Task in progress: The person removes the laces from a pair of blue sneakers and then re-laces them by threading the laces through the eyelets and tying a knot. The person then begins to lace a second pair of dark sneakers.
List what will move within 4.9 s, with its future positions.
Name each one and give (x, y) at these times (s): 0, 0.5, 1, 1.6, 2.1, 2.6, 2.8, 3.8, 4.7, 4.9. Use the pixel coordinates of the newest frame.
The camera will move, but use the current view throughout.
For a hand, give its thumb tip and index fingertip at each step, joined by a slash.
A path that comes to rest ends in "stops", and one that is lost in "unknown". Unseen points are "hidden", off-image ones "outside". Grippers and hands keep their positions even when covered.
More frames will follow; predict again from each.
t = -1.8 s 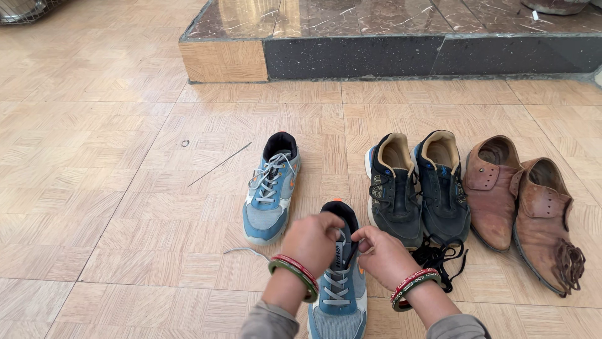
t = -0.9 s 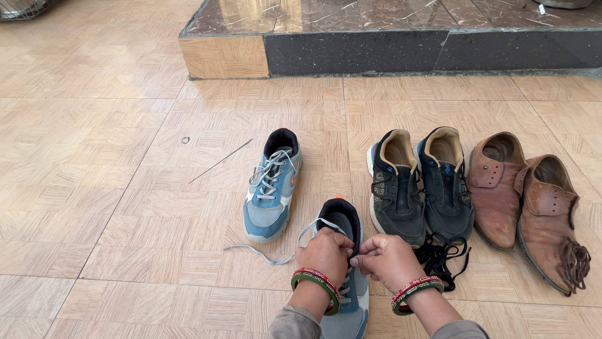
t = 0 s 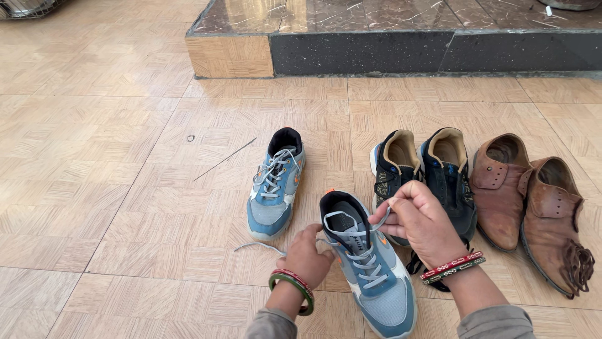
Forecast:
light grey shoelace: (362, 240) (352, 249) (337, 263) (341, 258) (354, 262) (347, 264) (339, 247) stops
left hand: (329, 252)/(320, 229) (302, 249)/(296, 253) (325, 239)/(318, 247) (340, 228)/(343, 242) (367, 237)/(360, 253) (342, 266)/(335, 268) (323, 231)/(332, 227) (328, 227)/(325, 226) (309, 236)/(299, 250) (281, 236)/(274, 247)
right hand: (396, 197)/(394, 204) (546, 173)/(530, 182) (361, 249)/(369, 255) (348, 232)/(366, 244) (368, 217)/(362, 215) (348, 250)/(350, 260) (353, 241)/(351, 245) (348, 233)/(353, 247) (361, 235)/(365, 243) (363, 249)/(368, 257)

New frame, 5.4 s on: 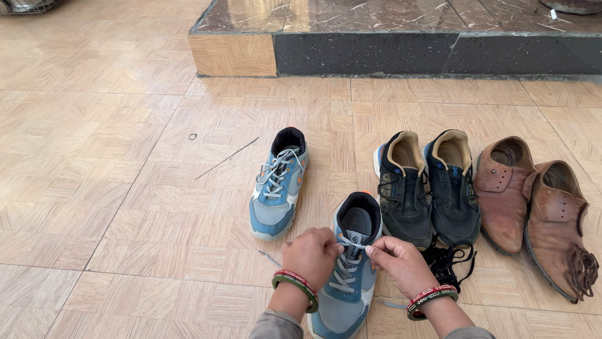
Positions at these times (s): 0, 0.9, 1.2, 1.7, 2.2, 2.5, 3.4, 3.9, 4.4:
left hand: (342, 248)/(332, 250) (336, 225)/(343, 228) (355, 238)/(362, 235) (348, 245)/(359, 231) (352, 241)/(339, 232) (359, 244)/(356, 236) (327, 261)/(331, 248) (338, 245)/(342, 247) (332, 238)/(333, 242)
right hand: (368, 249)/(369, 259) (371, 235)/(362, 229) (359, 242)/(349, 238) (361, 236)/(370, 227) (362, 236)/(358, 245) (366, 233)/(361, 241) (372, 251)/(375, 247) (375, 258)/(385, 265) (373, 238)/(365, 241)

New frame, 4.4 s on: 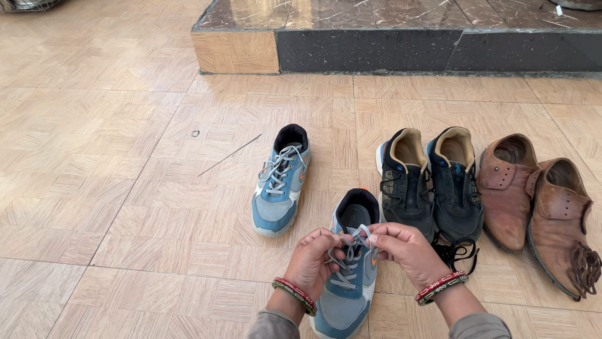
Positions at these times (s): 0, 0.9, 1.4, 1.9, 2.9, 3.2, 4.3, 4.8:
blue sneaker: (347, 267) (347, 267) (347, 267) (347, 267) (347, 267) (347, 267) (347, 267) (343, 222)
light grey shoelace: (354, 242) (356, 247) (358, 242) (356, 237) (349, 243) (352, 240) (331, 194) (331, 194)
left hand: (334, 236)/(335, 239) (348, 249)/(343, 252) (338, 242)/(338, 234) (332, 230)/(338, 234) (326, 249)/(320, 238) (344, 264)/(338, 248) (311, 244)/(309, 250) (318, 250)/(312, 240)
right hand: (374, 235)/(366, 238) (367, 250)/(370, 250) (383, 235)/(387, 227) (381, 231)/(385, 218) (386, 236)/(380, 232) (376, 233)/(373, 230) (364, 293)/(373, 302) (354, 271)/(374, 247)

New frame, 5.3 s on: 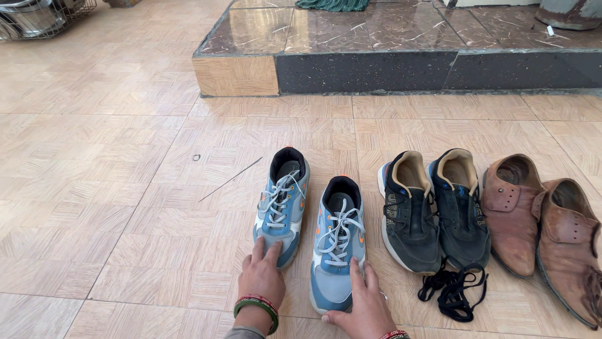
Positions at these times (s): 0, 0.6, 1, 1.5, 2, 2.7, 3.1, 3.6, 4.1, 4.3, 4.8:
blue sneaker: (339, 245) (325, 223) (321, 222) (308, 215) (304, 213) (286, 209) (293, 217) (305, 218) stops
blue sneaker: (281, 207) (282, 208) (280, 224) (269, 219) (269, 217) (252, 215) (249, 220) (248, 218) (251, 218) (250, 218) (254, 222)
left hand: (275, 271)/(280, 240) (281, 264)/(283, 244) (289, 285)/(289, 267) (276, 270)/(278, 253) (278, 251)/(272, 227) (261, 277)/(260, 248) (292, 287)/(292, 261) (254, 282)/(246, 248) (243, 245)/(229, 217) (262, 270)/(242, 240) (260, 283)/(262, 272)
right hand: (324, 321)/(359, 258) (325, 296)/(351, 236) (332, 297)/(344, 234) (329, 292)/(331, 230) (328, 290)/(330, 230) (293, 283)/(307, 227) (303, 303)/(314, 263) (301, 306)/(298, 287) (303, 308)/(298, 289) (302, 310)/(297, 290) (301, 313)/(296, 291)

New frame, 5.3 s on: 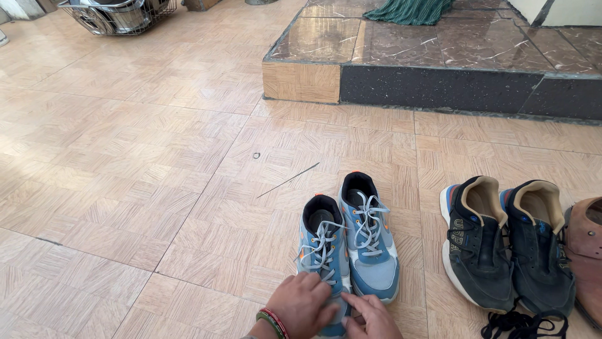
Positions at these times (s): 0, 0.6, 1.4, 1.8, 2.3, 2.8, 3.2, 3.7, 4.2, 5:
blue sneaker: (370, 237) (370, 237) (370, 237) (370, 237) (370, 237) (370, 237) (370, 237) (370, 237) (413, 203) (396, 214)
blue sneaker: (323, 259) (323, 262) (330, 253) (380, 222) stops
dark sneaker with tan lining: (477, 243) (477, 243) (477, 243) (477, 243) (477, 243) (477, 243) (477, 243) (477, 243) (563, 224) (513, 229)
left hand: (331, 310)/(320, 298) (325, 307)/(311, 297) (321, 311)/(311, 287) (371, 276)/(362, 279) (417, 293)/(410, 292) (442, 243)/(437, 243) (417, 174)/(416, 172) (377, 250)/(368, 227) (455, 276)/(450, 245) (470, 274)/(438, 256)
right hand: (345, 324)/(342, 293) (343, 331)/(342, 291) outside/(336, 305) (375, 305)/(375, 277) (479, 291)/(469, 269) (476, 279)/(463, 262) (470, 299)/(464, 286) (496, 292)/(495, 277) (518, 302)/(513, 260) (469, 289)/(470, 270)

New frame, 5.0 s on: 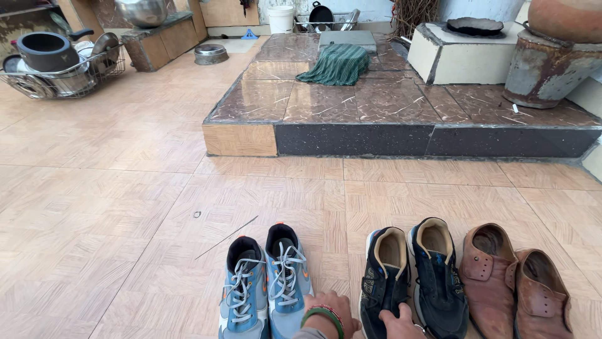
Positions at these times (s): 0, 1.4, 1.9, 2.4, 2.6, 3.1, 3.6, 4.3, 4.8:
blue sneaker: (288, 281) (297, 274) (290, 279) (302, 313) stops
dark sneaker with tan lining: (386, 281) (348, 306) (370, 328) stops
black shoelaces: outside outside outside outside outside (455, 337) outside outside outside
left hand: (360, 327)/(340, 310) (316, 335)/(320, 314) (288, 319)/(292, 306) (342, 313)/(343, 310) (366, 327)/(369, 312) (429, 311)/(428, 314) (444, 311)/(436, 300) (380, 251)/(400, 268) (293, 252)/(304, 266)
right hand: (380, 336)/(382, 316) outside/(369, 317) outside/(420, 332) outside (417, 320)/(416, 328) (495, 232)/(492, 248) (440, 289)/(434, 290) (407, 294)/(383, 302) (502, 250)/(489, 269)

